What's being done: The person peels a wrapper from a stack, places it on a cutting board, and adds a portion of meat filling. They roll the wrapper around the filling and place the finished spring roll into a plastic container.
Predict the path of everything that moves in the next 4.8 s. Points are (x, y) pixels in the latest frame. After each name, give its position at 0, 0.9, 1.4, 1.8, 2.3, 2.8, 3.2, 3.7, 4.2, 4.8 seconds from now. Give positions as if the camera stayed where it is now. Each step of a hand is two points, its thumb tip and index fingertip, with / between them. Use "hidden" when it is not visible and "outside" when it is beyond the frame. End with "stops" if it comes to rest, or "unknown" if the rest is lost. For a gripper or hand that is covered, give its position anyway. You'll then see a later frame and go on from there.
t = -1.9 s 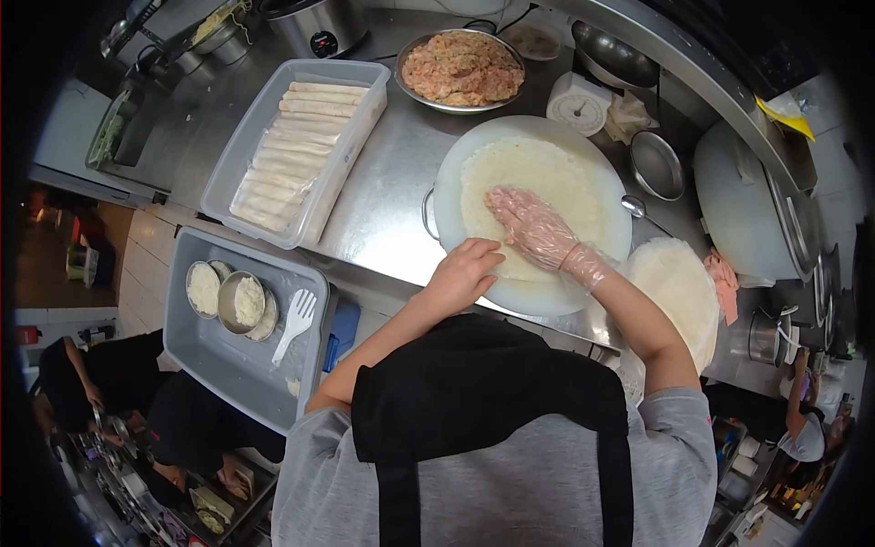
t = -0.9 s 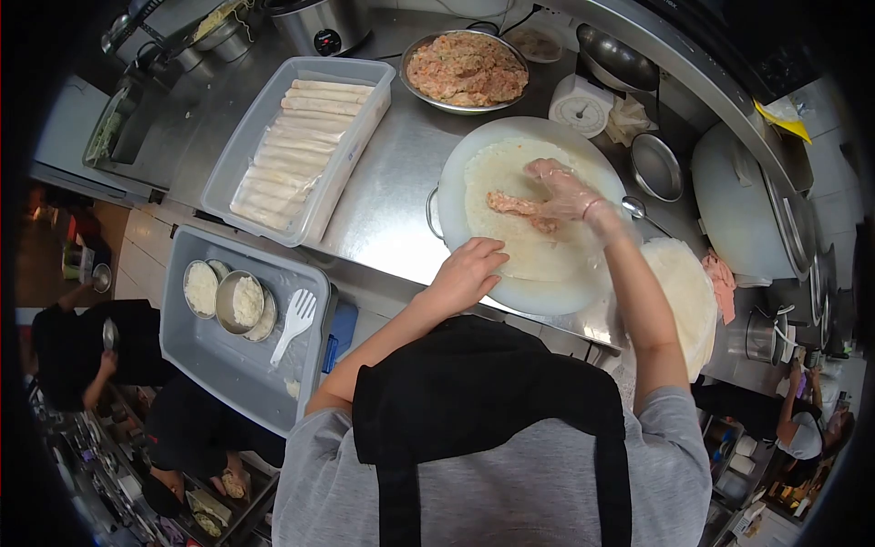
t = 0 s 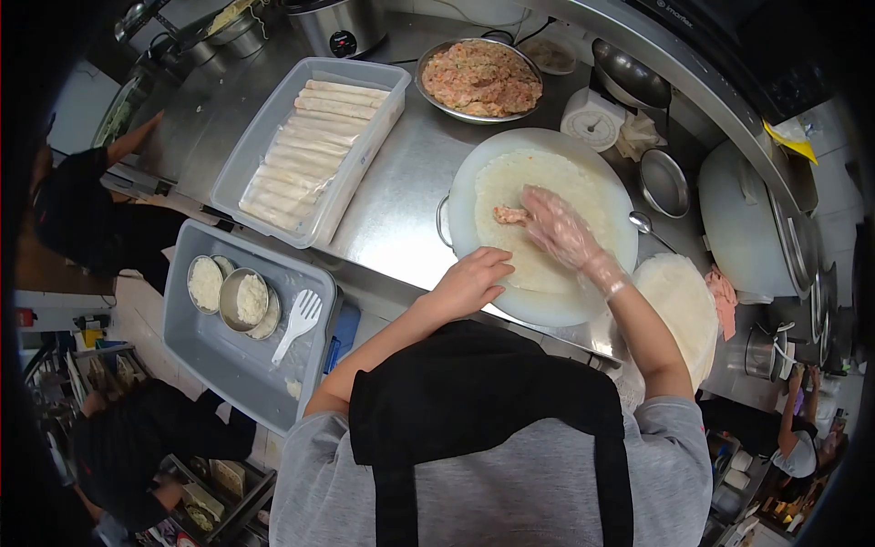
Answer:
left hand: (500, 289)/(509, 270) (498, 290)/(510, 271) (499, 291)/(510, 272) (500, 242)/(498, 177) (498, 246)/(493, 181) (499, 247)/(493, 188) (498, 246)/(494, 188) (498, 247)/(495, 188) (498, 248)/(489, 169) (494, 246)/(483, 164)
right hand: (530, 236)/(527, 196) (509, 220)/(516, 211) (487, 216)/(493, 200) (527, 236)/(534, 206) (501, 219)/(504, 207) (524, 226)/(522, 204) (528, 225)/(527, 208) (532, 237)/(536, 209) (509, 225)/(510, 208) (518, 230)/(526, 196)

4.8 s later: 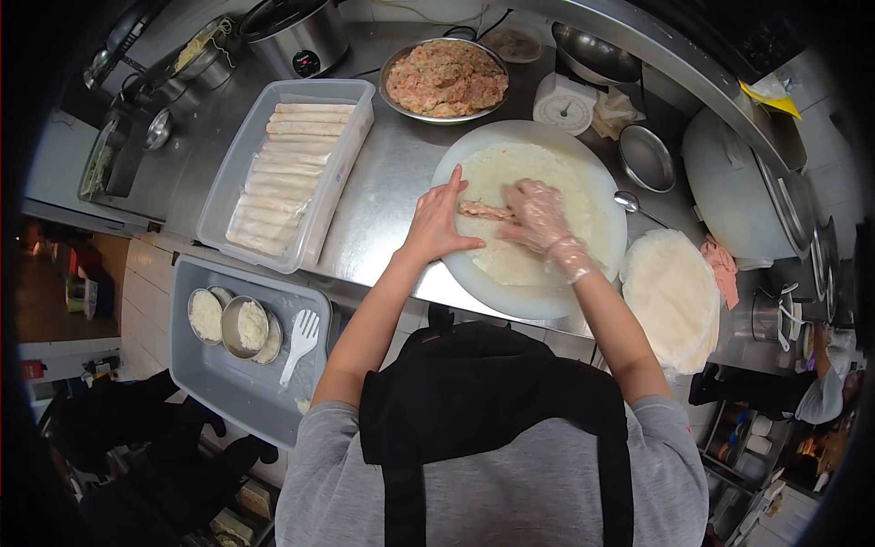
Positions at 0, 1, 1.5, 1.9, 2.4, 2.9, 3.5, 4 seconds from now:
portion of pink meat filling: (500, 213) (507, 215) (510, 215) (513, 217) (515, 216) (523, 219) stops
right hand: (499, 226)/(503, 192) (523, 225)/(520, 206) (525, 229)/(529, 215) (532, 227)/(533, 217) (538, 233)/(541, 209) (538, 226)/(546, 222) (549, 230)/(552, 218) (546, 227)/(555, 220)

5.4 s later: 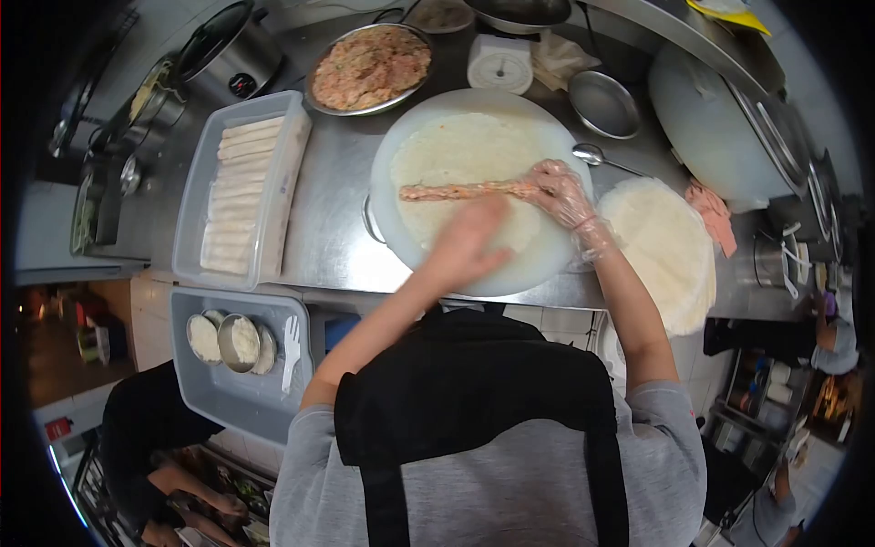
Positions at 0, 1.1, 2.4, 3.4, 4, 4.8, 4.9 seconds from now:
thin round spring roll wrapper: (469, 185) (469, 185) (469, 185) (480, 183) (469, 156) (469, 166) (469, 166)
portion of pink meat filling: (469, 190) (476, 190) (473, 192) (488, 196) (468, 177) hidden hidden
left hand: (504, 253)/(504, 206) (542, 283)/(538, 233) (540, 287)/(541, 235) (431, 203)/(431, 200) (422, 151)/(419, 130) (458, 186)/(457, 168) (463, 189)/(459, 169)
right hand: (527, 202)/(522, 178) (535, 208)/(533, 173) (420, 199)/(422, 184) (512, 247)/(525, 203) (513, 151)/(520, 146) (478, 184)/(480, 172) (470, 182)/(479, 167)

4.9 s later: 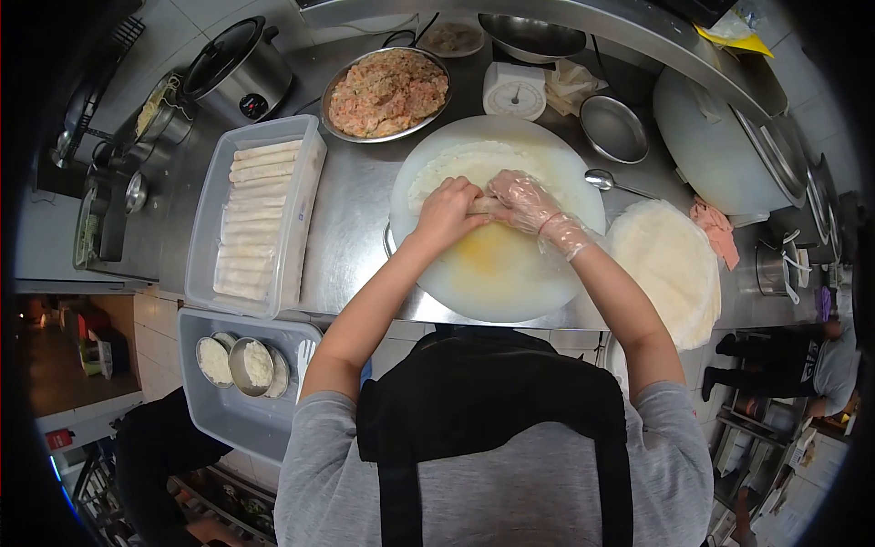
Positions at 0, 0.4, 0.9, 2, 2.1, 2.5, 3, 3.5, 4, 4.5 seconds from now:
thin round spring roll wrapper: (485, 193) (486, 194) (487, 189) (485, 193) (485, 193) (459, 197) (469, 198) (465, 196) (477, 199) (492, 198)
left hand: (483, 218)/(480, 198) (483, 219)/(478, 202) (516, 217)/(511, 201) (552, 219)/(546, 202) (542, 218)/(537, 199) (441, 225)/(435, 203) (442, 223)/(439, 204) (459, 222)/(450, 206) (477, 223)/(469, 206) (495, 221)/(489, 206)
right hand: (490, 211)/(498, 196) (506, 207)/(507, 195) (549, 201)/(539, 191) (584, 166)/(553, 157) (569, 158)/(551, 146) (453, 153)/(460, 162) (443, 157)/(456, 165) (440, 162)/(452, 164) (456, 145)/(470, 161) (516, 121)/(519, 153)

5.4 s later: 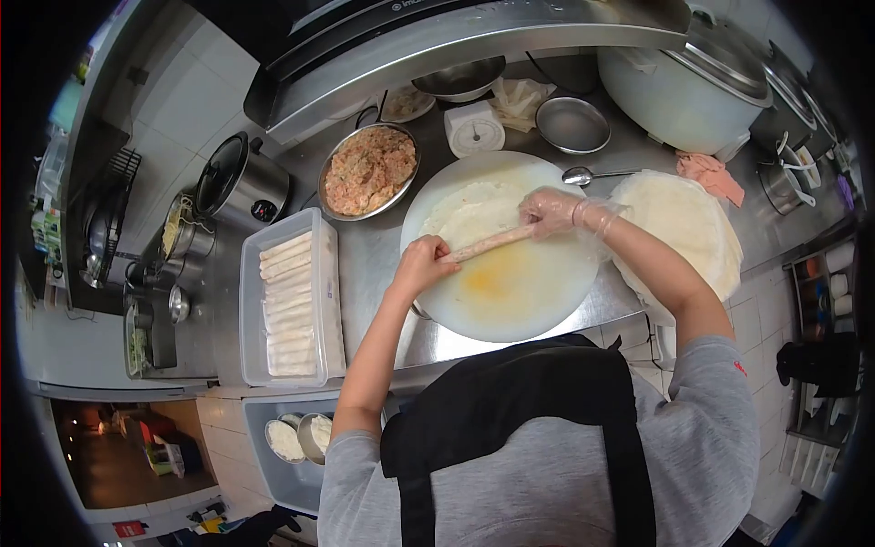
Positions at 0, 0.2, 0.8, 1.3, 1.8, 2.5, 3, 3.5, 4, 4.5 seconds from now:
thin round spring roll wrapper: (481, 237) (481, 235) (487, 224) (475, 221) (474, 215) (473, 253) stops
left hand: (453, 269)/(444, 257) (458, 267)/(448, 255) (453, 244)/(454, 230) (473, 250)/(469, 216) (464, 239)/(471, 213) (504, 289)/(494, 248) (519, 291)/(494, 247) unknown
right hand: (537, 235)/(531, 222) (534, 235)/(527, 223) (526, 215)/(524, 212) (521, 212)/(512, 206) (511, 212)/(500, 205) (514, 249)/(509, 242) (568, 135)/(574, 119) (517, 232)/(522, 210) (530, 126)/(540, 117) (467, 231)/(478, 204)

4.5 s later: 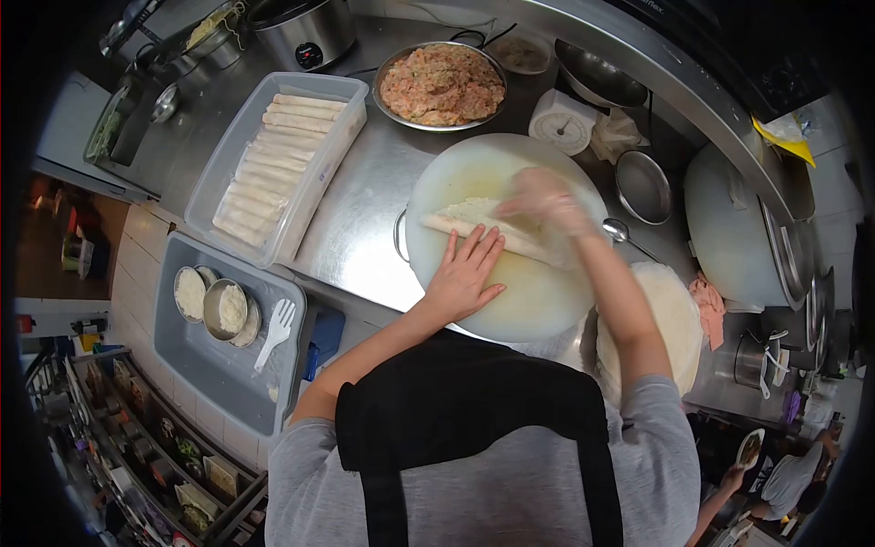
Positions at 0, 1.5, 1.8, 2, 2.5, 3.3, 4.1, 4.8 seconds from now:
thin round spring roll wrapper: (495, 234) (496, 235) (496, 234) (495, 234) (500, 230) (507, 222) (504, 226) (505, 192)
right hand: (500, 207)/(523, 190) (501, 212)/(521, 190) (486, 203)/(512, 185) (510, 217)/(528, 201) (553, 144)/(576, 160) (521, 230)/(522, 222) (518, 236)/(519, 228) (605, 266)/(607, 255)

